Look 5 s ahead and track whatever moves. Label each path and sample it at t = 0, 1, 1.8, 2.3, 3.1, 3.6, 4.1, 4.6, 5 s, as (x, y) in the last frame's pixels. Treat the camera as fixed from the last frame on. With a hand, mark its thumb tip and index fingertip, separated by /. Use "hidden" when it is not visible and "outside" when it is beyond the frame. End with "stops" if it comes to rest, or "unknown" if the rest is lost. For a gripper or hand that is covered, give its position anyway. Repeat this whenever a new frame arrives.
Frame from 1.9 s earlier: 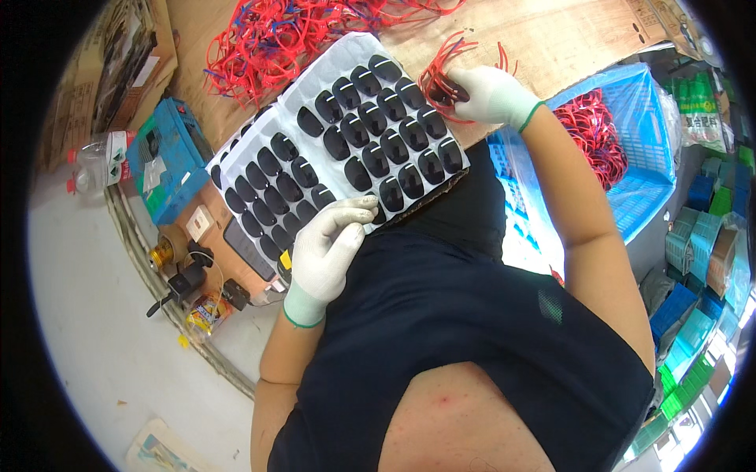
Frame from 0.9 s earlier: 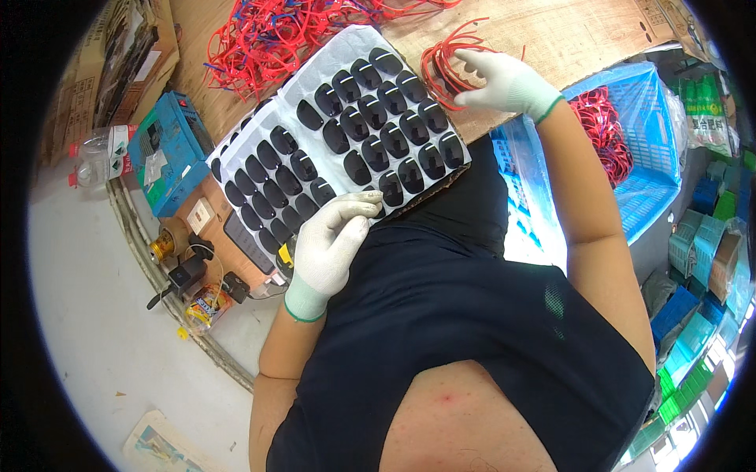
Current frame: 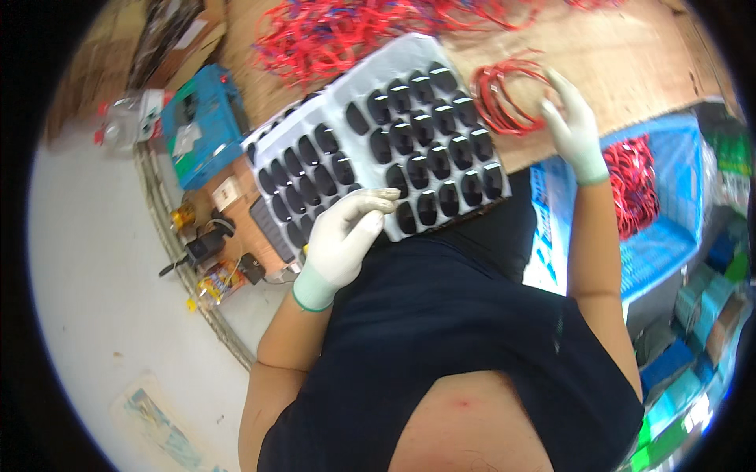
red and blue sunglasses frame: hidden (202, 66) (309, 229) (357, 270) (356, 291) (363, 300) (352, 296) (373, 291) (393, 286)
dark sunglass lens: (357, 119) (347, 119) (399, 193) (361, 270) (361, 298) (367, 302) (355, 294) (373, 296) (387, 280)
left hand: (377, 217)/(391, 210) (210, 52)/(194, 51) (319, 248)/(308, 218) (364, 284)/(373, 261) (346, 308)/(358, 312) (358, 317)/(370, 306) (354, 315)/(357, 298) (362, 308)/(362, 288) (383, 309)/(389, 286)
right hand: (542, 102)/(550, 73) (368, 121)/(370, 104) (415, 199)/(393, 171) (386, 266)/(359, 241) (384, 280)/(368, 280) (386, 285)/(372, 284) (374, 297)/(370, 283) (380, 294)/(381, 300) (406, 295)/(388, 268)

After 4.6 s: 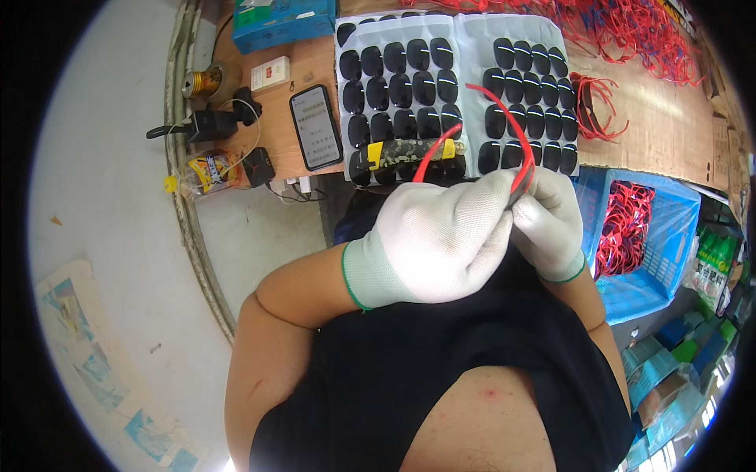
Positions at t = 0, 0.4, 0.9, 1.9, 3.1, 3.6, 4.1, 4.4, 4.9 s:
red and blue sunglasses frame: (506, 191) (516, 197) (543, 143) (502, 176) (508, 184) (510, 179) (493, 193) (474, 212) (483, 212)
dark sunglass lens: (519, 191) (528, 182) (538, 172) hidden hidden hidden hidden hidden hidden
dark sunglass lens: (350, 65) (350, 65) (318, 80) (484, 167) (486, 181) (492, 176) hidden hidden hidden
left hand: (483, 208)/(507, 179) (487, 224)/(512, 196) (319, 64)/(315, 68) (471, 146)/(486, 147) (468, 190)/(466, 181) (482, 183)/(484, 187) (465, 188)/(480, 154) (451, 220)/(450, 210) (463, 217)/(451, 216)
right hand: (510, 198)/(496, 209) (520, 214)/(529, 172) (535, 195)/(535, 114) (502, 194)/(485, 192) (502, 204)/(502, 219) (509, 183)/(513, 217) (489, 200)/(510, 216) (479, 222)/(505, 230) (493, 224)/(514, 231)

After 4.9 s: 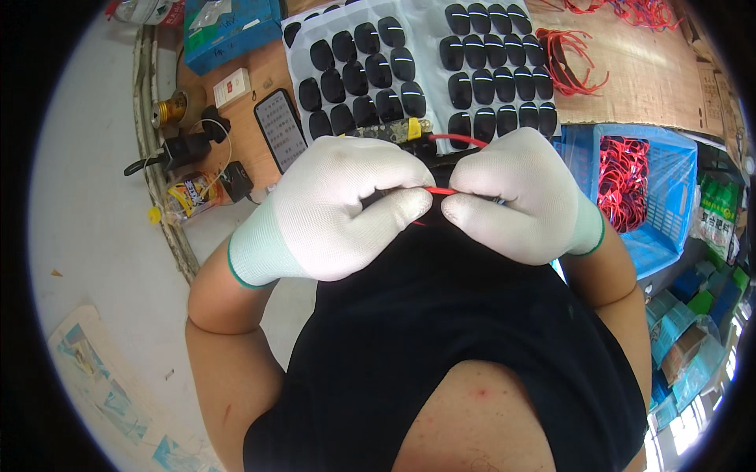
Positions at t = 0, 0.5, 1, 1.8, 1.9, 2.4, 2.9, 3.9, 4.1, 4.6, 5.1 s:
red and blue sunglasses frame: (446, 191) (449, 126) (490, 147) (470, 114) (476, 125) (513, 109) (586, 46) (568, 59) (573, 60) (566, 47) hidden
dark sunglass lens: hidden (422, 114) (453, 124) (450, 110) (463, 125) (502, 101) (588, 41) hidden hidden hidden hidden
left hand: (423, 200)/(413, 201) (414, 136)/(423, 128) (444, 149)/(441, 172) (449, 126)/(471, 118) (453, 148)/(466, 134) (506, 117)/(514, 106) outside outside outside outside outside
right hand: (459, 203)/(487, 207) (444, 152)/(437, 152) (461, 165)/(469, 153) (481, 114)/(474, 143) (487, 132)/(478, 153) (504, 137)/(499, 116) (593, 56)/(591, 50) (586, 61)/(591, 53) (586, 68)/(588, 61) (564, 57)/(565, 48) (531, 31)/(534, 26)

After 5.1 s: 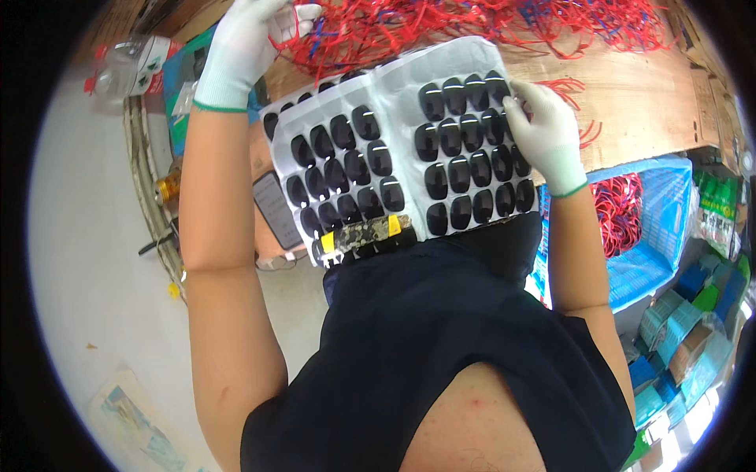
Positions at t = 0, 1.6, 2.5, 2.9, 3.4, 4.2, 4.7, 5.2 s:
red and blue sunglasses frame: (292, 28) (402, 287) (405, 279) (400, 266) (373, 261) (467, 241) (431, 260) (438, 257)
dark sunglass lens: (499, 88) (413, 292) (409, 282) (406, 269) (403, 286) hidden hidden hidden
dark sunglass lens: (302, 151) (302, 151) (302, 151) (302, 151) (301, 151) (271, 142) (404, 252) (418, 253)
left hand: outside (395, 303)/(404, 294) (402, 296)/(398, 270) (401, 292)/(402, 259) (304, 140)/(291, 126) (264, 143)/(254, 136) (376, 252)/(379, 231) (390, 244)/(407, 234)
right hand: (510, 100)/(515, 90) (430, 264)/(426, 285) (414, 277)/(421, 289) (410, 274)/(413, 273) (433, 302)/(426, 287) (459, 264)/(452, 234) (422, 281)/(415, 275) (436, 275)/(425, 273)

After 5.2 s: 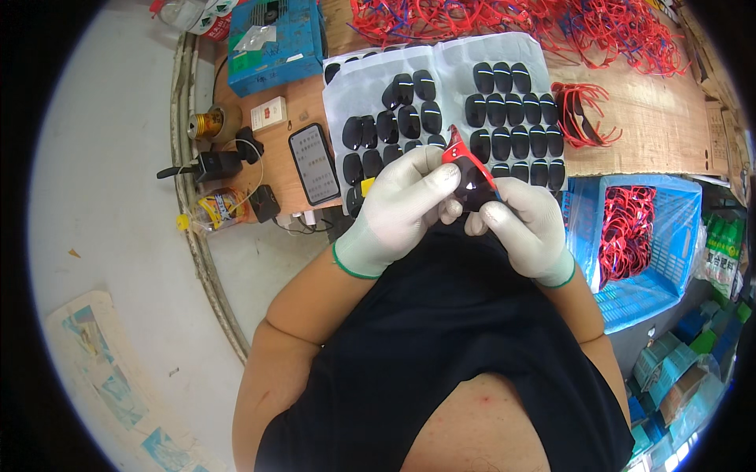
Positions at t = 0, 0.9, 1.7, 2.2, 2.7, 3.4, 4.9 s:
red and blue sunglasses frame: (490, 189) (484, 193) (497, 189) (486, 177) (496, 174) (612, 99) (580, 110)
dark sunglass lens: (471, 183) (465, 191) (475, 175) (474, 168) (490, 166) (619, 93) hidden
left hand: (449, 165)/(462, 167) (445, 181)/(467, 187) (468, 198)/(469, 196) (451, 172)/(467, 169) (455, 179)/(473, 168) outside (576, 98)/(567, 87)
right hand: (487, 207)/(474, 209) (476, 211)/(476, 218) (483, 206)/(482, 193) (471, 200)/(473, 201) (477, 198)/(496, 190) (609, 111)/(608, 116) (580, 120)/(580, 123)

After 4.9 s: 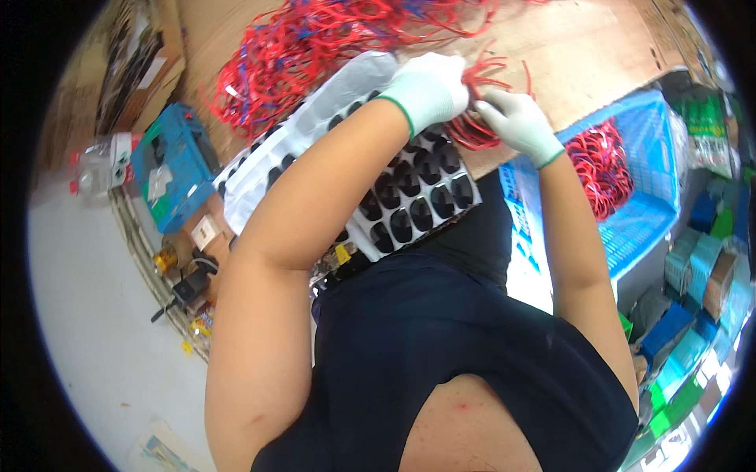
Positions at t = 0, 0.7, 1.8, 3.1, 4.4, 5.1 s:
red and blue sunglasses frame: (475, 94) (495, 99) (491, 98) (503, 107) (504, 100) (504, 100)
red and blue sunglasses frame: hidden hidden (219, 78) hidden (165, 117) (341, 289)
left hand: (462, 85)/(450, 75) (222, 61)/(211, 76) (232, 80)/(209, 104) (353, 90)/(346, 72) (181, 114)/(188, 93) (342, 294)/(343, 287)
right hand: (480, 105)/(484, 105) (540, 100)/(539, 94) (499, 98)/(502, 97) (506, 110)/(514, 99) (401, 115)/(403, 97) (411, 132)/(415, 119)

